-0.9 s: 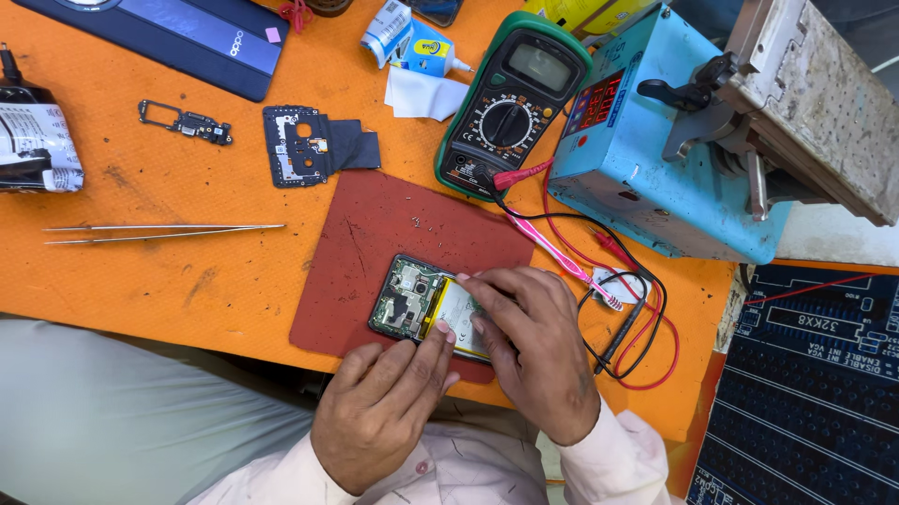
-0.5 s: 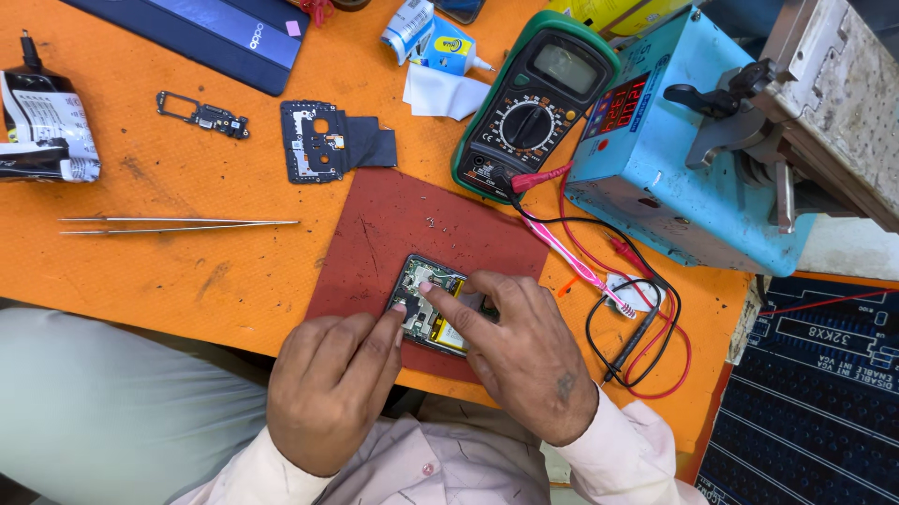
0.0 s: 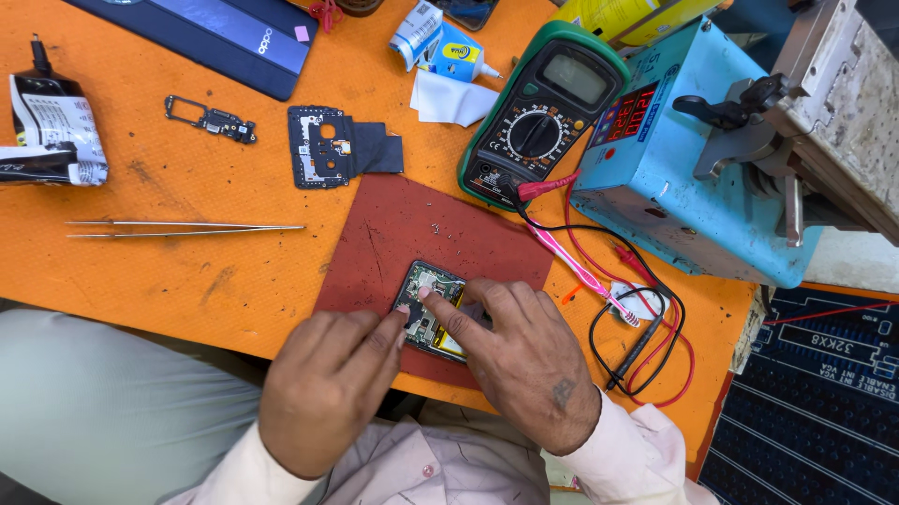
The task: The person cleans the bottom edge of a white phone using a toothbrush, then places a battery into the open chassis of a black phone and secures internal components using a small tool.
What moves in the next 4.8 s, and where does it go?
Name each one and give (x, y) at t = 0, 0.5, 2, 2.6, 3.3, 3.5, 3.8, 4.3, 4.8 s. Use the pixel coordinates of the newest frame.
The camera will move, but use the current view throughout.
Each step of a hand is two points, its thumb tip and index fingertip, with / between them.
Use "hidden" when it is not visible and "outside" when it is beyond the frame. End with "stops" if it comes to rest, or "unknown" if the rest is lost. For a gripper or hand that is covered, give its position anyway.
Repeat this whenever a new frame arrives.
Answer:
black motherboard cover with graphite flap: (340, 147) (340, 147) (445, 304) (443, 310) (437, 309) (437, 308) (434, 307) stops
left hand: (395, 343)/(397, 309) (282, 224)/(262, 152) (391, 329)/(436, 239) (394, 338)/(426, 255) (392, 308)/(400, 278) (391, 310)/(402, 279) (389, 311)/(404, 280) (394, 314)/(404, 280) (389, 318)/(405, 276)
right hand: (471, 342)/(430, 295) (464, 333)/(428, 294) (519, 338)/(515, 322) (426, 344)/(460, 269) (422, 351)/(451, 270) (422, 355)/(450, 271) (421, 345)/(444, 273) (422, 334)/(447, 263) (426, 335)/(443, 265)

